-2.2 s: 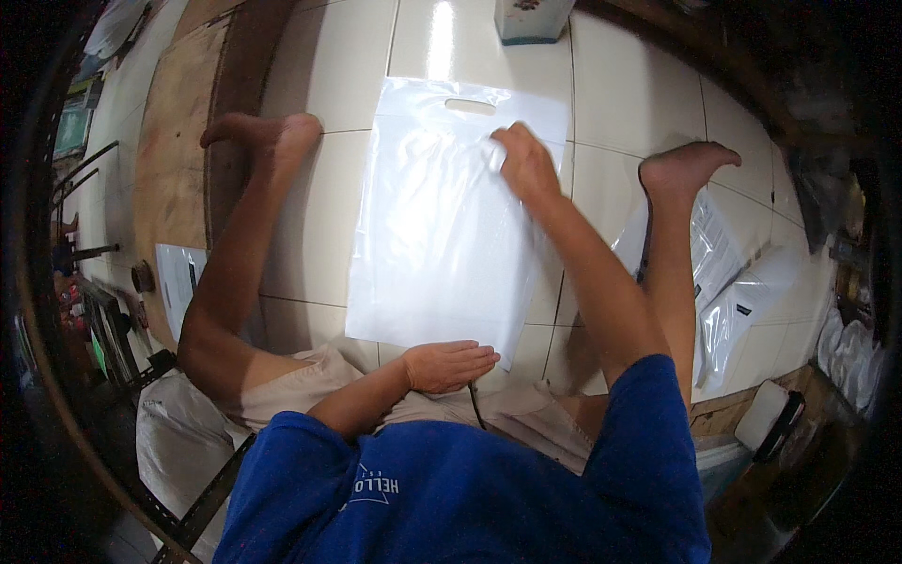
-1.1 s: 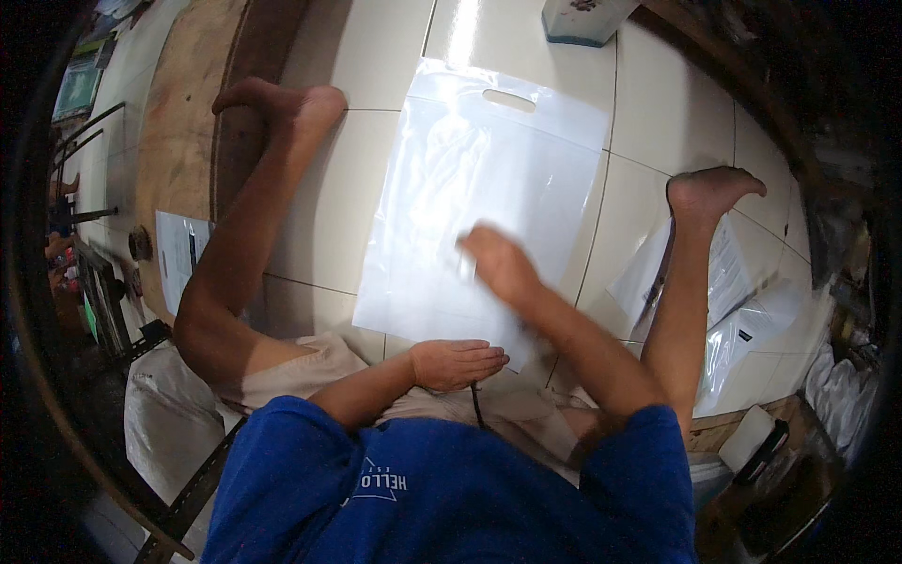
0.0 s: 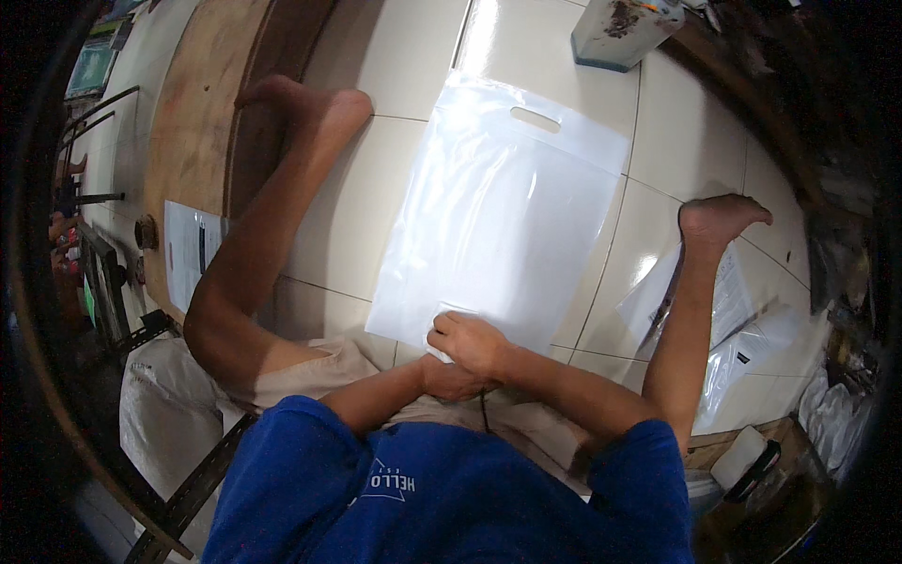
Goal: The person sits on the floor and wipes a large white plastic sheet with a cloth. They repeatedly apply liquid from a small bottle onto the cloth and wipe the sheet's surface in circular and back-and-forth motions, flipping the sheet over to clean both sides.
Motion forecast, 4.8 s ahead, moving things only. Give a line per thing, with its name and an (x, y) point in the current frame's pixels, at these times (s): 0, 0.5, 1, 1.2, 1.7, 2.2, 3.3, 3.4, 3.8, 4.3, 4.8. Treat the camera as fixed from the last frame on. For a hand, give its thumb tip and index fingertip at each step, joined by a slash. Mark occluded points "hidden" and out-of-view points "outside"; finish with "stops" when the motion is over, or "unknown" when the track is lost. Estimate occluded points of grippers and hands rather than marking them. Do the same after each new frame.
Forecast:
small white wiping cloth: (445, 327) (461, 245) (487, 128) (464, 217) (408, 266) (409, 291) (532, 144) (514, 186) (506, 213) (494, 253) (489, 274)
left hand: (478, 391)/(501, 375) (484, 390)/(513, 374) (489, 390)/(515, 374) (463, 363)/(463, 324) (417, 346)/(379, 304) (416, 339)/(380, 303) (409, 341)/(376, 302) (410, 340)/(375, 301) (415, 346)/(373, 302) stops
right hand: (449, 349)/(436, 342) (473, 238)/(456, 225) (507, 129)/(494, 112) (481, 218)/(463, 200) (414, 262)/(411, 255) (412, 287)/(406, 279) (544, 151)/(533, 134) (522, 194)/(512, 176) (516, 213)/(504, 198) (506, 251)/(493, 238) (500, 267)/(487, 257)

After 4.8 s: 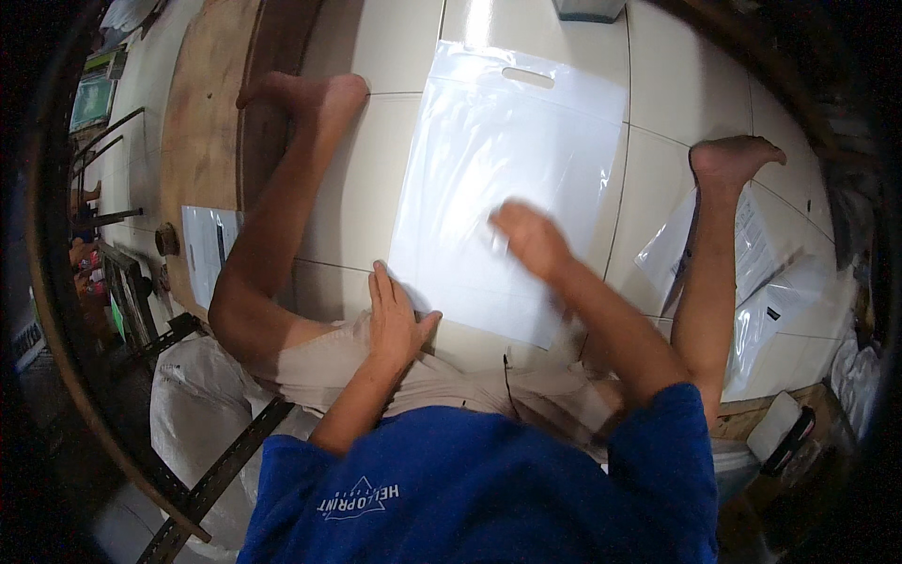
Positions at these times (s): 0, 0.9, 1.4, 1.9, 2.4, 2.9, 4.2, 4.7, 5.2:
small white wiping cloth: (498, 235) (517, 94) (451, 101) (448, 101) (602, 117) (590, 125) (509, 104) (460, 80) (669, 137)
left hand: (433, 320)/(390, 282) (438, 320)/(394, 282) (436, 320)/(395, 284) (426, 138)/(432, 94) (426, 133)/(433, 91) (428, 139)/(434, 99) (428, 144)/(430, 99) (427, 142)/(429, 101) (427, 116)/(429, 83)
right hand: (508, 227)/(493, 219) (526, 97)/(521, 82) (467, 103)/(456, 88) (465, 102)/(458, 93) (605, 120)/(610, 103) (602, 134)/(600, 112) (519, 117)/(515, 93) (466, 87)/(459, 75) (671, 140)/(677, 129)

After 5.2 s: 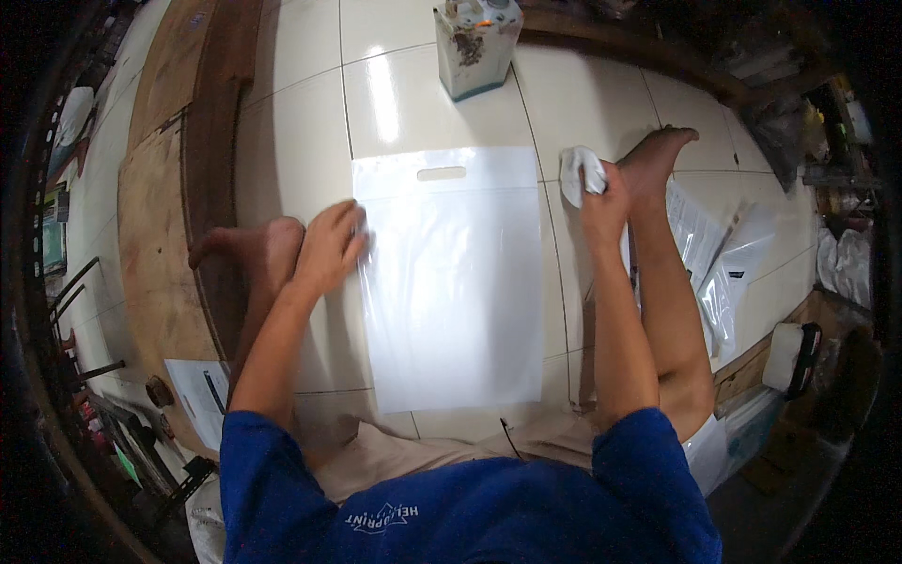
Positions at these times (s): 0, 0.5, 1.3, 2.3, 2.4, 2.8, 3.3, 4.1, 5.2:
plain white plastic bag with cut-out handle: (451, 279) (456, 284) (263, 244) (420, 331) (418, 331) (425, 334) (425, 334) (425, 334) (443, 341)
small white wiping cloth: (582, 173) (590, 258) (637, 301) (539, 339) (535, 338) (527, 327) (397, 362) (421, 353) (565, 380)
left hand: (360, 236)/(352, 202) (397, 180)/(397, 167) unknown
right hand: (585, 175)/(587, 162) (610, 254)/(608, 240) (660, 300)/(652, 274) (535, 333)/(537, 316) (538, 328)/(538, 314) (531, 332)/(534, 310) (405, 375)/(399, 363) (426, 369)/(425, 360) (568, 351)/(572, 338)

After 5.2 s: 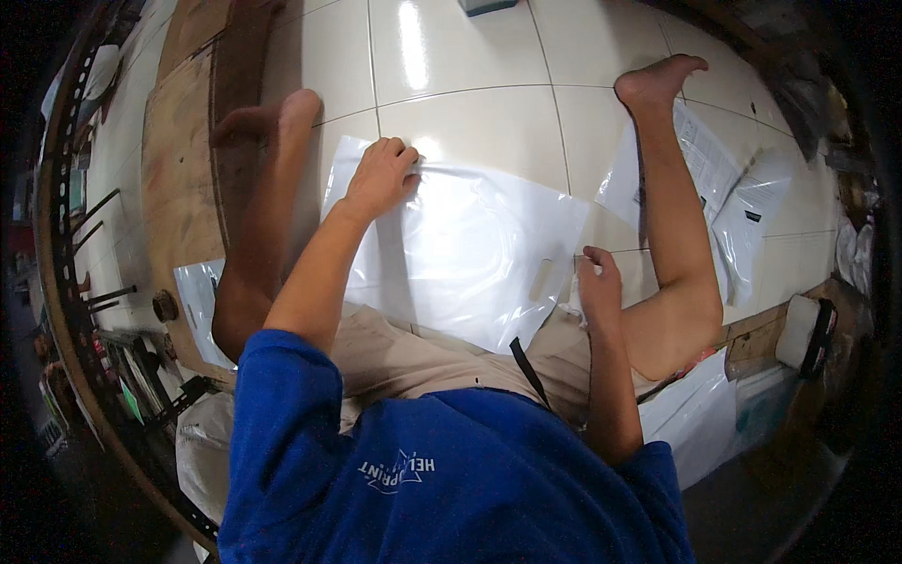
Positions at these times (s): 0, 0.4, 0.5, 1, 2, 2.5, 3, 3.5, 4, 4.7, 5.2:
plain white plastic bag with cut-out handle: (454, 247) (449, 243) (451, 235) (551, 254) (538, 294) (497, 272) (505, 277) (503, 273) (507, 286) (463, 310) (659, 330)
small white wiping cloth: (575, 293) (565, 285) (566, 277) (775, 366) (660, 197) (587, 279) (571, 181) (594, 375) hidden hidden hidden
left hand: (409, 177)/(412, 157) (397, 174)/(396, 167) (380, 172)/(382, 163) (312, 307)/(345, 272) (550, 160)/(534, 184) (496, 155)/(486, 182) (489, 147)/(482, 172) (505, 147)/(499, 166) (545, 418)/(554, 373) (168, 152)/(183, 138) unknown
right hand: (579, 261)/(585, 250) (557, 247)/(565, 242) (563, 239)/(564, 237) (778, 292)/(758, 250) (653, 215)/(669, 171) (582, 329)/(573, 304) (571, 225)/(559, 198) (606, 399)/(596, 379) (699, 251)/(724, 182) (692, 238)/(685, 197) unknown

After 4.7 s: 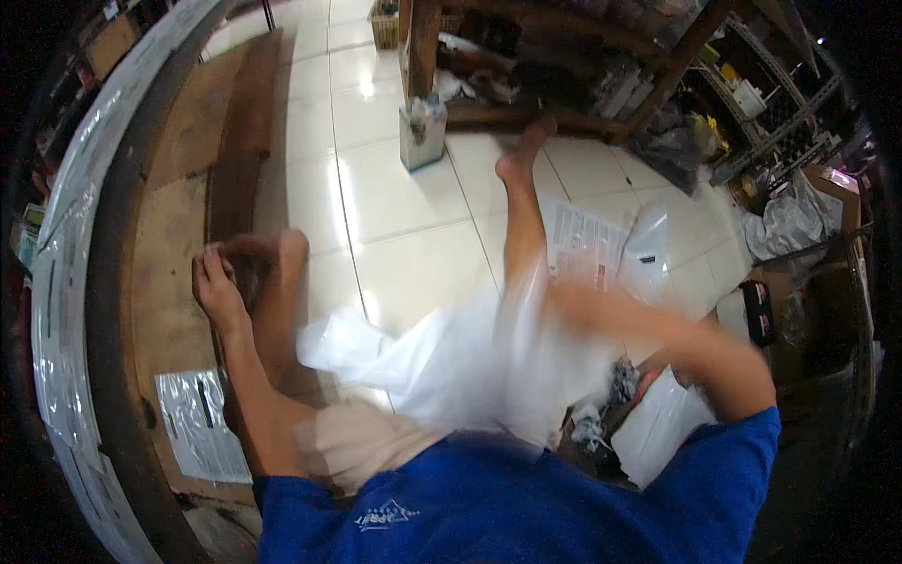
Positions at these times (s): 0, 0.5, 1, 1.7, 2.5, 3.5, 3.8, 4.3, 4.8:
plain white plastic bag with cut-out handle: (451, 360) (557, 292) (680, 318) (734, 453) (656, 454) (675, 414) stops
white plastic bag with black printed text: (645, 257) (645, 257) (645, 257) (645, 257) (645, 257) (670, 257) (665, 204) (510, 108) (428, 238)
left hand: (219, 244)/(230, 238) (484, 272)/(455, 154) (663, 352)/(696, 334) (568, 316)/(573, 303) (574, 301)/(575, 292) (578, 237)/(581, 174) (632, 138)/(633, 126) (428, 42)/(437, 23) (401, 341)/(406, 332)
right hand: (564, 257)/(557, 242) (671, 181)/(662, 181) (774, 307)/(770, 290) (789, 497)/(789, 492) (700, 454)/(697, 447) (685, 237)/(683, 221) (702, 152)/(694, 108) (599, 74)/(599, 71) (485, 317)/(484, 311)

